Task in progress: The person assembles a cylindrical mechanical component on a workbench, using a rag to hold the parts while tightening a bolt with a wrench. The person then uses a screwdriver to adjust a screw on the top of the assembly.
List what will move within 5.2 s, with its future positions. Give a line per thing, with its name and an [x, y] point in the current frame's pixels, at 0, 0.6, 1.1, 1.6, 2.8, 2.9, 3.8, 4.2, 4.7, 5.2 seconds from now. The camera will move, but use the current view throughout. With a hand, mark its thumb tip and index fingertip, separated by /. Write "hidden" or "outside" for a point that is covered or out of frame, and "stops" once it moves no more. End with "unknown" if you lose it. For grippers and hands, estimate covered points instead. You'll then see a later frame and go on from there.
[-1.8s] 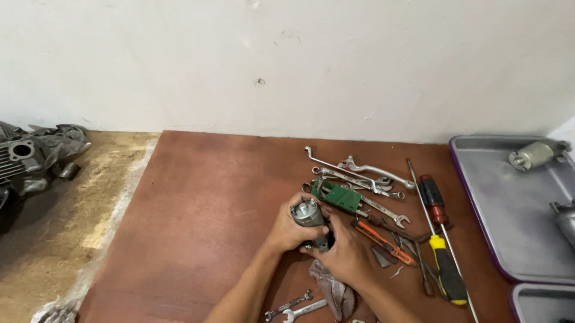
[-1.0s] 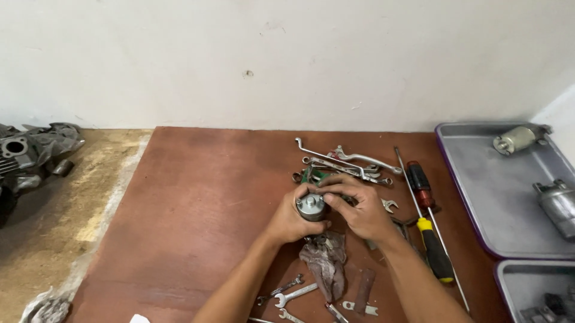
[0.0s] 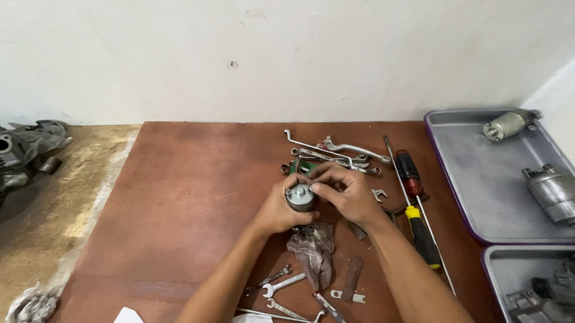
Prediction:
cylindrical metal starter motor: [301, 201] [301, 202] [300, 201] [300, 200] [304, 204] [308, 207] stops
left hand: [319, 219]/[315, 188] [319, 219]/[313, 188] [316, 219]/[312, 188] [318, 217]/[314, 188] [321, 223]/[321, 191] [319, 227]/[322, 199] stops
right hand: [314, 189]/[312, 186] [313, 191]/[310, 186] [311, 189]/[313, 187] [311, 190]/[310, 184] [309, 195]/[310, 187] [303, 195]/[297, 186] [298, 201]/[299, 198] [306, 196]/[297, 194] stops

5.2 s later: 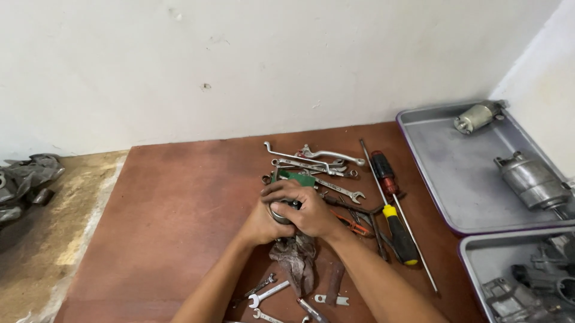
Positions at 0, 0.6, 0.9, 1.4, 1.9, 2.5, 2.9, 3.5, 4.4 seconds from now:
small dark wrench: [255, 290] [255, 290] [255, 290] [255, 290] [255, 290] [250, 294] [275, 295] [315, 202] [307, 194]
right hand: [271, 206]/[263, 202] [269, 207]/[269, 204] [284, 194]/[268, 193] [275, 211]/[269, 206] [290, 262]/[286, 260] [264, 288]/[263, 285] [282, 305]/[271, 305] [311, 208]/[303, 203] [298, 201]/[289, 200]

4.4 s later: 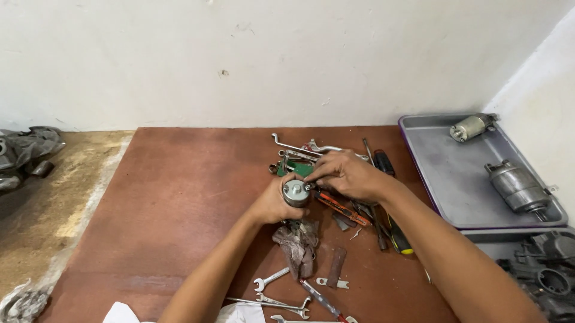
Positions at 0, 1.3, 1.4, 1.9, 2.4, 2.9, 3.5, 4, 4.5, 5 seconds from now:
small dark wrench: [322, 180] [317, 203] [309, 206] [294, 169] [312, 172] [320, 180] [310, 209] [291, 165] [312, 165] [325, 173]
right hand: [318, 183]/[308, 182] [327, 203]/[310, 199] [320, 205]/[305, 200] [288, 182]/[278, 156] [318, 173]/[306, 163] [327, 185]/[325, 176] [319, 214]/[308, 208] [281, 174]/[280, 163] [299, 158]/[312, 150] [321, 170]/[333, 162]

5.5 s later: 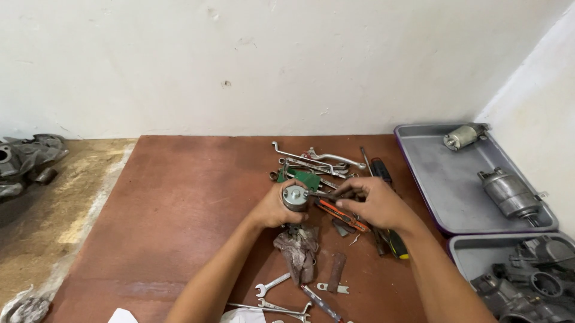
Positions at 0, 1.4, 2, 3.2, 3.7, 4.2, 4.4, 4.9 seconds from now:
small dark wrench: [329, 196] [312, 173] [327, 194] [288, 181] [283, 171] [268, 176] [262, 177] [259, 174]
left hand: [309, 222]/[309, 194] [308, 223]/[309, 195] [309, 223]/[310, 195] [306, 223]/[306, 197] [308, 222]/[308, 197] [304, 222]/[305, 195] [303, 229]/[304, 206] [291, 230]/[291, 223]
right hand: [340, 206]/[335, 198] [300, 168]/[306, 158] [344, 203]/[346, 194] [286, 195]/[283, 185] [276, 168]/[279, 158] [262, 186]/[258, 179] [256, 186]/[255, 181] [254, 184]/[258, 182]

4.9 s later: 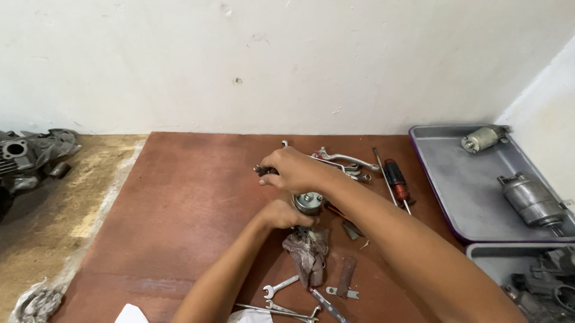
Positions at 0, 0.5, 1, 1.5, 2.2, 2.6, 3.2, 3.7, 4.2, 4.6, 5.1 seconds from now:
small dark wrench: [270, 174] [272, 175] [300, 178] [319, 189] [299, 212] [259, 204] [294, 175] [318, 196] [295, 210] [260, 191] [298, 175]
left hand: [300, 232]/[301, 225] [310, 227]/[303, 225] [318, 226]/[320, 201] [316, 225]/[318, 199] [314, 226]/[319, 194] [276, 218]/[266, 214] [317, 227]/[318, 204] [317, 225]/[318, 198] [314, 222]/[318, 197] [296, 199]/[299, 191] [317, 227]/[317, 204]
right hand: [264, 184]/[268, 183] [271, 185]/[258, 171] [292, 169]/[292, 156] [337, 189]/[323, 182] [312, 229]/[300, 229] [257, 209]/[262, 201] [280, 169]/[284, 160] [328, 200]/[326, 189] [302, 232]/[295, 229] [263, 198]/[263, 192] [293, 168]/[296, 161]

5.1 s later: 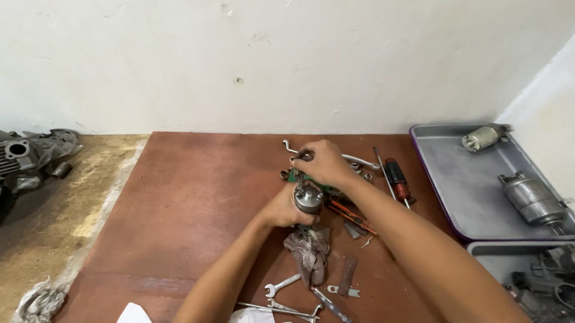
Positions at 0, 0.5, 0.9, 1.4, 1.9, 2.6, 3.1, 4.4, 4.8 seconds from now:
small dark wrench: [298, 173] [323, 192] [301, 215] [303, 195] [306, 179] [303, 210] hidden [322, 185] [329, 190]
left hand: [317, 223]/[317, 201] [317, 224]/[319, 197] [309, 222]/[318, 199] [286, 201]/[285, 194] [317, 225]/[319, 200] [310, 222]/[317, 198] [273, 189]/[271, 189] [318, 220]/[321, 195] [319, 222]/[322, 195]
right hand: [293, 166]/[296, 159] [340, 196]/[336, 188] [304, 234]/[299, 231] [258, 184]/[261, 176] [306, 164]/[309, 162] [317, 223]/[304, 210] [264, 198]/[265, 202] [333, 184]/[331, 182] [338, 193]/[331, 192]

